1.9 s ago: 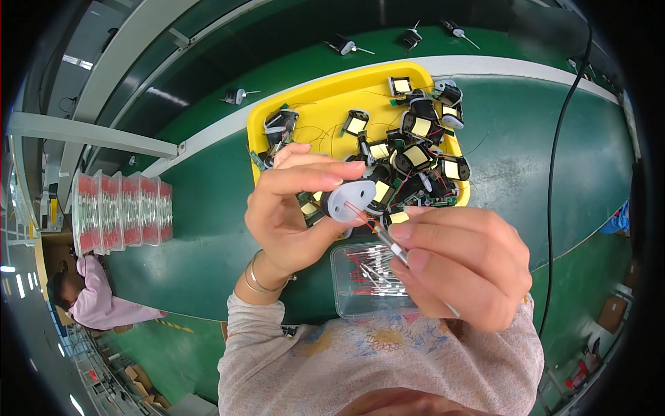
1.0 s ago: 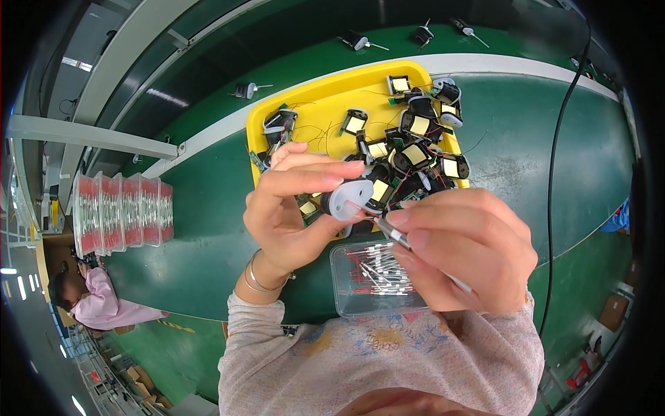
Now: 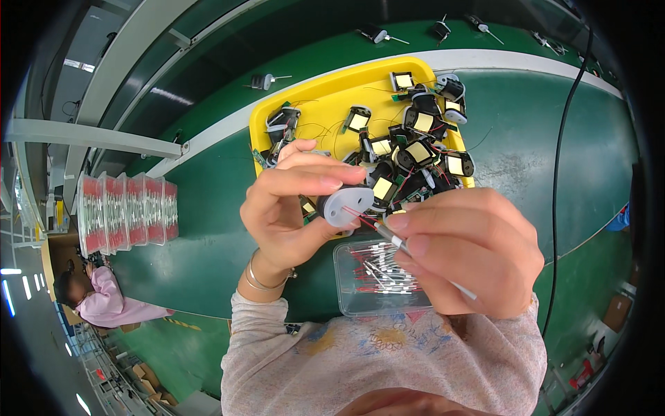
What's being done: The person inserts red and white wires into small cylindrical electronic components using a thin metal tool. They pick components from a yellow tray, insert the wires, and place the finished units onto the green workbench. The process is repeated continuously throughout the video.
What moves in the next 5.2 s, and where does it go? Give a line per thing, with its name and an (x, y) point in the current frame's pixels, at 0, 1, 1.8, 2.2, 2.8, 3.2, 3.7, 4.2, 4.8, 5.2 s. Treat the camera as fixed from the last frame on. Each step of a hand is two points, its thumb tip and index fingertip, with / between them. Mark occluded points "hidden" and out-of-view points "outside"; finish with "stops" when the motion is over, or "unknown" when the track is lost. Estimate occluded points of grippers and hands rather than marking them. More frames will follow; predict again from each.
black component with grey oval cap: (345, 206) (345, 211) (337, 209) (335, 233) (331, 169) (320, 162) (327, 171) (318, 196) (338, 109) (311, 96)
metal probe with red wires: (407, 248) (397, 222) (371, 199) (375, 174) (380, 135) (378, 154) (329, 239) (310, 272) (332, 160) hidden
left hand: (359, 216)/(328, 182) (366, 222)/(347, 186) (353, 222)/(330, 205) (355, 239)/(332, 221) (331, 182)/(320, 169) (319, 178)/(309, 160) (323, 197)/(308, 179) (316, 233)/(310, 203) (313, 123)/(306, 113) (313, 70)/(308, 61)
right hand: (401, 245)/(420, 248) (390, 216)/(391, 208) (393, 199)/(379, 184) (394, 218)/(369, 210) (364, 151)/(362, 124) (364, 150)/(360, 122) (354, 197)/(361, 161) (360, 219)/(339, 199) (364, 157)/(352, 110) (390, 289)/(382, 281)

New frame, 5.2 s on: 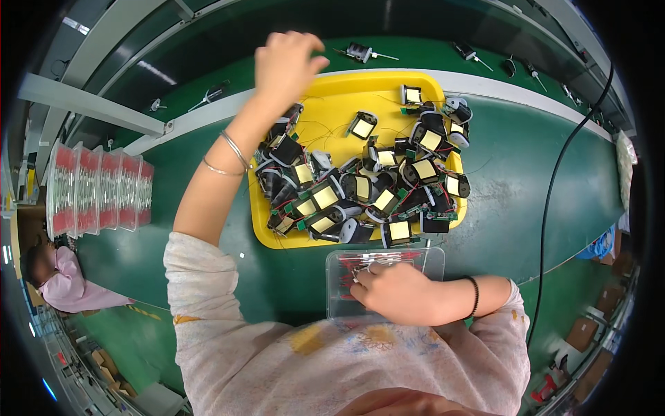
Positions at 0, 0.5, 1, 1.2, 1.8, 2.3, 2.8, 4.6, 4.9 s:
black component with grey oval cap: (334, 93) (301, 71) stops
black component with grey oval cap: (363, 126) (351, 92) (357, 190) (292, 210) (333, 226) (349, 230) (367, 236) hidden (382, 219)
metal probe with red wires: hidden hidden hidden (392, 285) (418, 184) (425, 188) (441, 201) (428, 278) (429, 272)
left hand: (321, 66)/(318, 55) (361, 105)/(354, 92) (365, 184)/(356, 134) (296, 185)/(306, 114) (349, 284)/(347, 209) (357, 279)/(370, 217) (373, 293)/(383, 221) unknown
right hand: (375, 299)/(368, 290) (373, 304)/(364, 299) (377, 306)/(369, 303) (398, 283)/(391, 277) (412, 198)/(405, 184) (422, 200)/(433, 105) (418, 212)/(429, 191) (405, 277)/(440, 275) (411, 271)/(438, 271)

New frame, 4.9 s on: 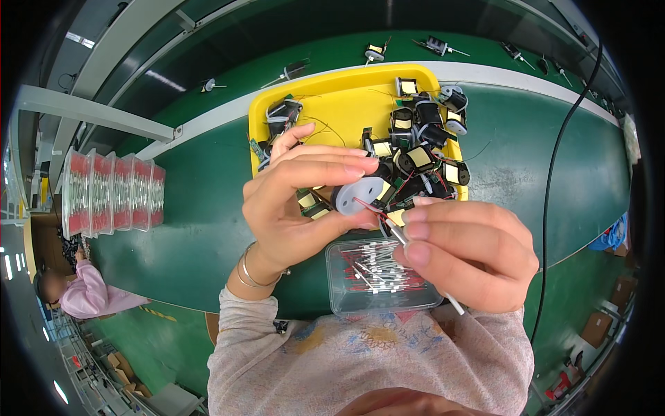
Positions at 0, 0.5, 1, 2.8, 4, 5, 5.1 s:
black component with grey oval cap: (357, 196) (354, 197) (357, 204) (334, 169) (301, 71) stops
metal probe with red wires: (410, 250) (409, 250) (413, 224) (404, 142) (323, 69) stops
black component with grey oval cap: (284, 110) (284, 110) (284, 110) (284, 110) (279, 110) (361, 163) (362, 161)
left hand: (377, 221)/(342, 173) (377, 216)/(351, 173) (376, 221)/(362, 181) (355, 175)/(336, 164) (265, 119)/(274, 100) (366, 186)/(373, 137) (367, 186)/(372, 139)
right hand: (396, 250)/(414, 245) (397, 253)/(411, 249) (394, 217)/(394, 205) (378, 150)/(378, 133) (388, 293)/(377, 284) (437, 147)/(414, 141) (436, 145)/(414, 139)

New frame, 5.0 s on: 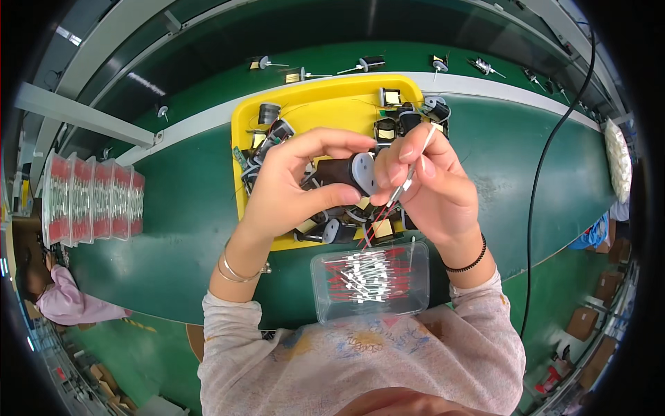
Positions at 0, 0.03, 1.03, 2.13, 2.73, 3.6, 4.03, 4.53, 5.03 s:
black component with grey oval cap: (347, 173) (347, 171) (355, 190) (353, 194) (352, 194) (348, 196) (348, 201) (348, 206) (354, 195)
metal probe with red wires: (408, 175) (407, 173) (459, 223) (408, 247) (424, 236) (410, 244) (409, 246) (409, 212) (391, 193)
left hand: (355, 197)/(361, 148) (355, 196)/(361, 150) (370, 219)/(345, 163) (361, 202)/(348, 175) (360, 202)/(343, 175) (360, 204)/(342, 176) unknown
right hand: (427, 159)/(405, 153) (426, 157)/(404, 151) (433, 224)/(463, 199) (393, 239)/(416, 234) (403, 233)/(427, 218) (394, 237)/(416, 230) (394, 240)/(416, 236) (387, 216)/(393, 198) (413, 213)/(412, 194)

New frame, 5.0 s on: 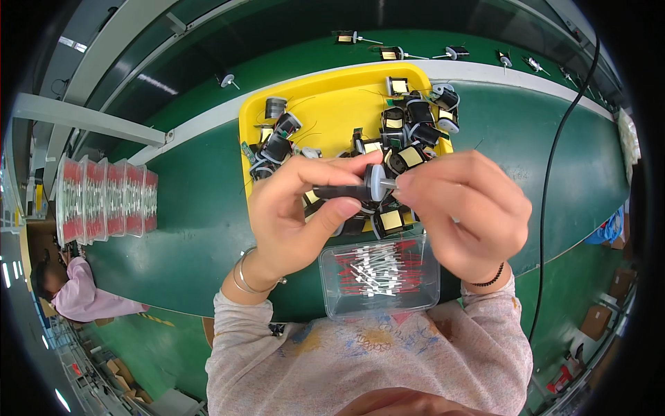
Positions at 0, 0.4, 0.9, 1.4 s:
black component with grey oval cap: (355, 187) (357, 211) (355, 190) (340, 159)
metal probe with red wires: (395, 184) (389, 216) (387, 190) (395, 125)
left hand: (364, 206)/(349, 176) (364, 219)/(356, 199) (355, 199)/(349, 180) (329, 159)/(329, 142)
right hand: (418, 205)/(416, 185) (414, 215)/(403, 205) (399, 189)/(396, 187) (372, 135)/(370, 111)

